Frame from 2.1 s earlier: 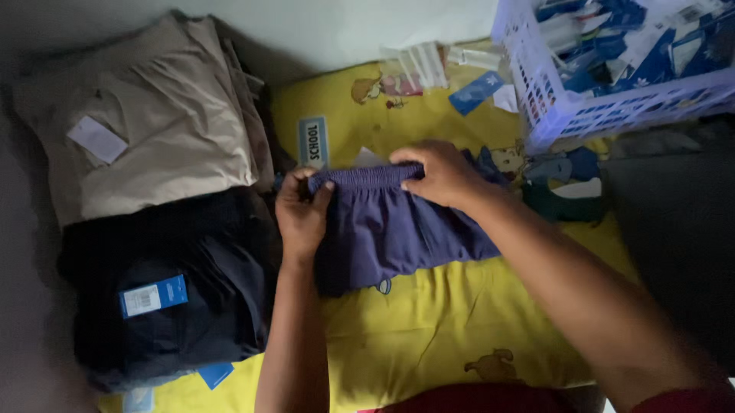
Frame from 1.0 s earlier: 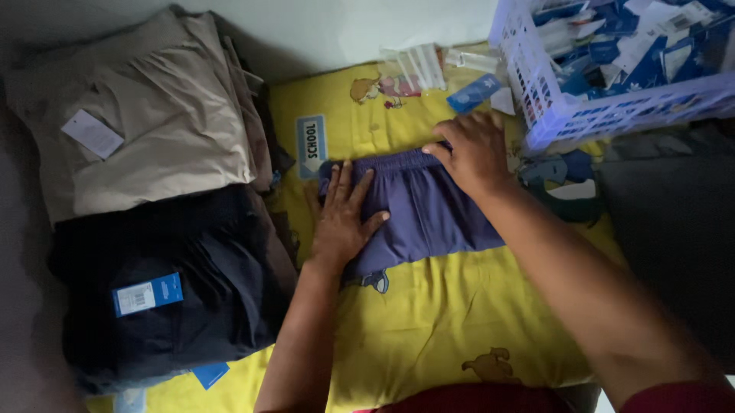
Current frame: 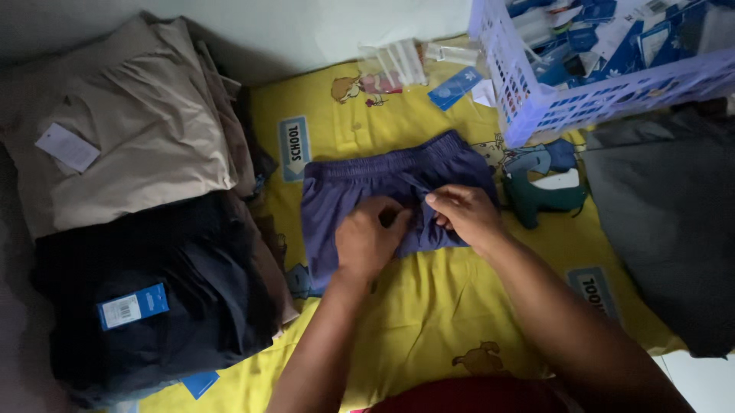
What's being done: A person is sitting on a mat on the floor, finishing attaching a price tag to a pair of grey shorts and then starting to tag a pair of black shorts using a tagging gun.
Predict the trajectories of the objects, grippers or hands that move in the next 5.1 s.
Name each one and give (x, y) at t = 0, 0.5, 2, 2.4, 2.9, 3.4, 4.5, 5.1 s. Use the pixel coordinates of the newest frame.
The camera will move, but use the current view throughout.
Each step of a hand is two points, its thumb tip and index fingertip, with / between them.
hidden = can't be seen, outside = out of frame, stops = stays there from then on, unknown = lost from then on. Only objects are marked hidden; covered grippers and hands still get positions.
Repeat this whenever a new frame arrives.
white price tag: (483, 93) (483, 93) (460, 120) (457, 137) (442, 167) (418, 207) stops
green tagging gun: (542, 192) (542, 192) (542, 192) (542, 192) (542, 192) (542, 192) (542, 192) (529, 199)
right hand: (431, 199)/(429, 200) (428, 204)/(427, 200) (466, 121)/(457, 110) (466, 141)/(455, 122) (447, 163)/(441, 162) (427, 203)/(428, 194) (438, 164)/(435, 173) (549, 221)/(532, 180)

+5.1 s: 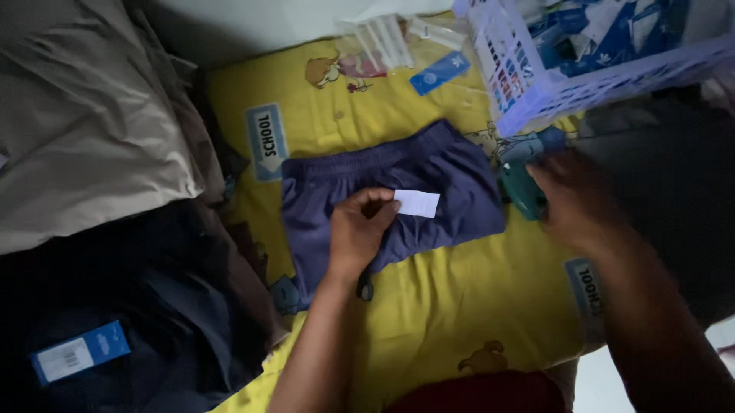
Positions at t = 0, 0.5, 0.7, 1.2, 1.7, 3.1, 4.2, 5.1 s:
green tagging gun: (526, 189) (479, 223) (444, 241) (435, 222) (432, 220) (430, 220) (438, 222) (440, 220)
left hand: (397, 203)/(395, 198) (397, 208)/(395, 196) (397, 207)/(396, 195) (396, 206)/(396, 193) (398, 206)/(399, 192) (387, 199)/(397, 199) (407, 217)/(405, 204) (413, 223)/(411, 198)
right hand: (545, 211)/(528, 169) (485, 238)/(481, 198) (447, 244)/(439, 209) (444, 214)/(436, 200) (439, 207)/(431, 197) (421, 206)/(426, 189) (423, 215)/(426, 202) (418, 214)/(425, 203)

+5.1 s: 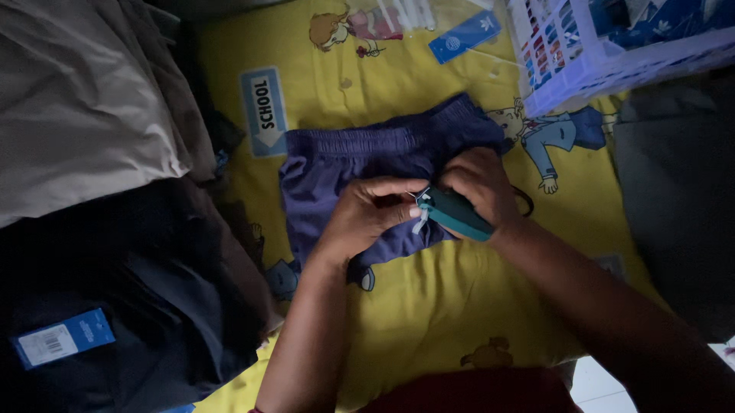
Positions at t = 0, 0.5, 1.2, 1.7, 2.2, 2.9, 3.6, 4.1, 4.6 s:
purple shorts: (388, 179) (386, 180) (391, 183) (397, 184) (391, 180) (370, 178) (159, 265) (49, 314) (86, 283)
white price tag: hidden hidden (420, 184) (422, 194) (425, 192) (406, 198) (190, 319) (11, 379) (74, 306)
green tagging gun: (457, 213) (460, 215) (505, 204) (557, 187) (504, 215) stops
left hand: (425, 214)/(425, 185) (425, 216)/(425, 185) (406, 190)/(402, 175) (325, 186)/(268, 166) (312, 184)/(280, 168) (279, 206)/(224, 164) outside outside (66, 298)/outside
right hand: (431, 203)/(439, 190) (431, 213)/(446, 199) (490, 204)/(492, 176) (573, 204)/(594, 137) (475, 168)/(495, 139) (428, 137)/(437, 113) (250, 222)/(242, 177) (60, 328)/outside (78, 362)/(41, 297)

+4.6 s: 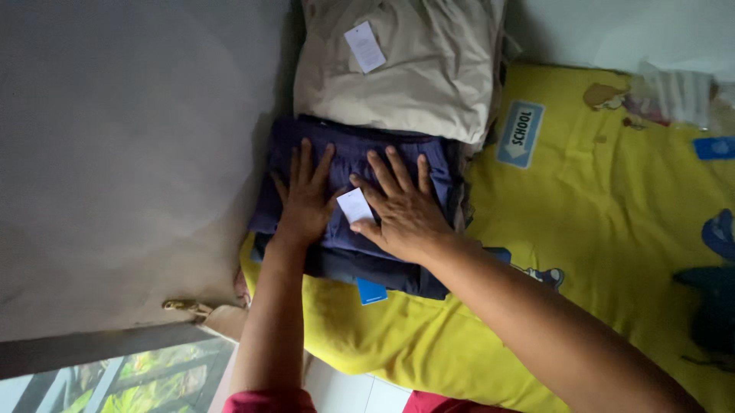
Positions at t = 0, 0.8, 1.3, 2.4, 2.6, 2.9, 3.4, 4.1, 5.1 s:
green tagging gun: (710, 304) (710, 304) outside outside outside outside outside outside outside
grey shorts: outside outside outside outside outside outside (670, 355) (608, 316) (601, 281)
left hand: (346, 190)/(332, 147) (393, 233)/(354, 171) (584, 326)/(593, 260) (720, 345)/(727, 316) outside/(732, 329) (601, 335)/(634, 277) (491, 308)/(515, 300) (528, 244)/(511, 206) (502, 229)/(482, 198)
right hand: (353, 227)/(355, 179) (461, 255)/(462, 204) (697, 322)/outside outside outside (646, 398)/(656, 368) outside (733, 291)/(734, 283) (659, 263)/(677, 256)

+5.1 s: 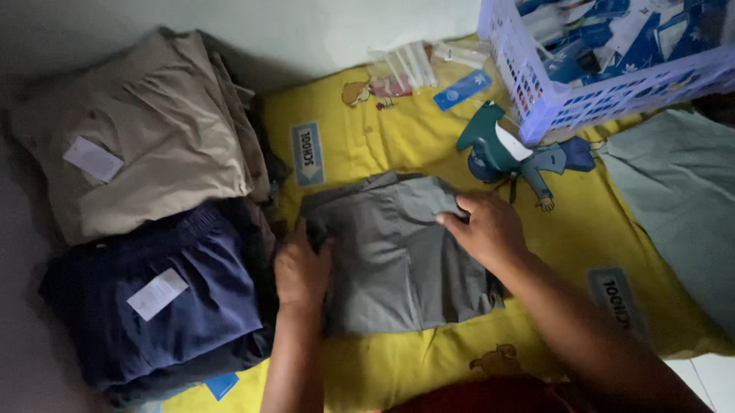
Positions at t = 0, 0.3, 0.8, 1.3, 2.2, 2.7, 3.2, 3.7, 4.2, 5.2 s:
grey shorts: (400, 255) (402, 239) (403, 244) (402, 268) (398, 254) (398, 235) (399, 237) (405, 238) (402, 253) (394, 186)
left hand: (332, 241)/(304, 222) (315, 227)/(306, 237) (311, 289)/(312, 261) (334, 343)/(351, 322) (306, 241)/(304, 208) (311, 192)/(292, 163) (347, 296)/(351, 265) (314, 291)/(331, 254) (327, 201)/(328, 182) (315, 255)/(336, 247)
right hand: (438, 214)/(454, 198) (453, 187)/(473, 197) (480, 206)/(482, 204) (508, 229)/(482, 253) (433, 332)/(406, 238) (474, 173)/(477, 157) (516, 179)/(523, 160) (492, 253)/(476, 235) (481, 192)/(477, 171) (524, 205)/(509, 198)

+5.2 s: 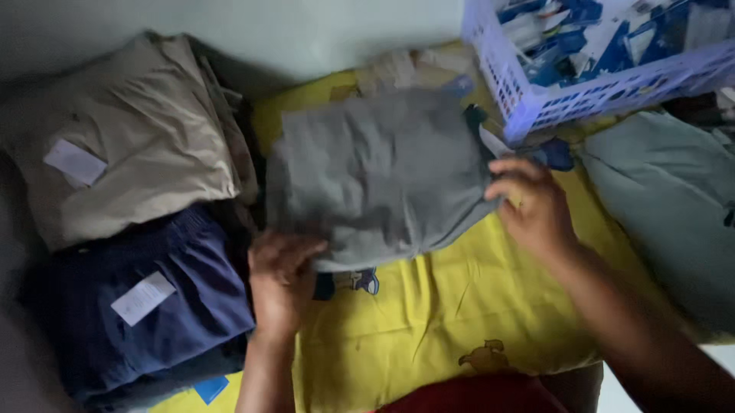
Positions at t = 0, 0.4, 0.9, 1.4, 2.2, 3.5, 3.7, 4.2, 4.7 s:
grey shorts: (381, 184) (380, 209) (386, 209) (388, 220) (362, 238) (102, 297) (125, 286) (152, 280) (120, 294)
left hand: (304, 253)/(325, 245) (320, 236)/(282, 226) (326, 228)/(313, 220) (324, 228)/(299, 191) (290, 244)/(301, 227) (34, 296)/outside (126, 279)/(72, 244) (162, 281)/(84, 243) (224, 312)/(152, 265)
right hand: (507, 202)/(492, 196) (469, 210)/(494, 197) (446, 204)/(458, 203) (449, 210)/(448, 188) (397, 223)/(421, 197) (143, 280)/(105, 222) (138, 322)/(120, 255) (162, 319)/(134, 256) (246, 283)/(226, 235)

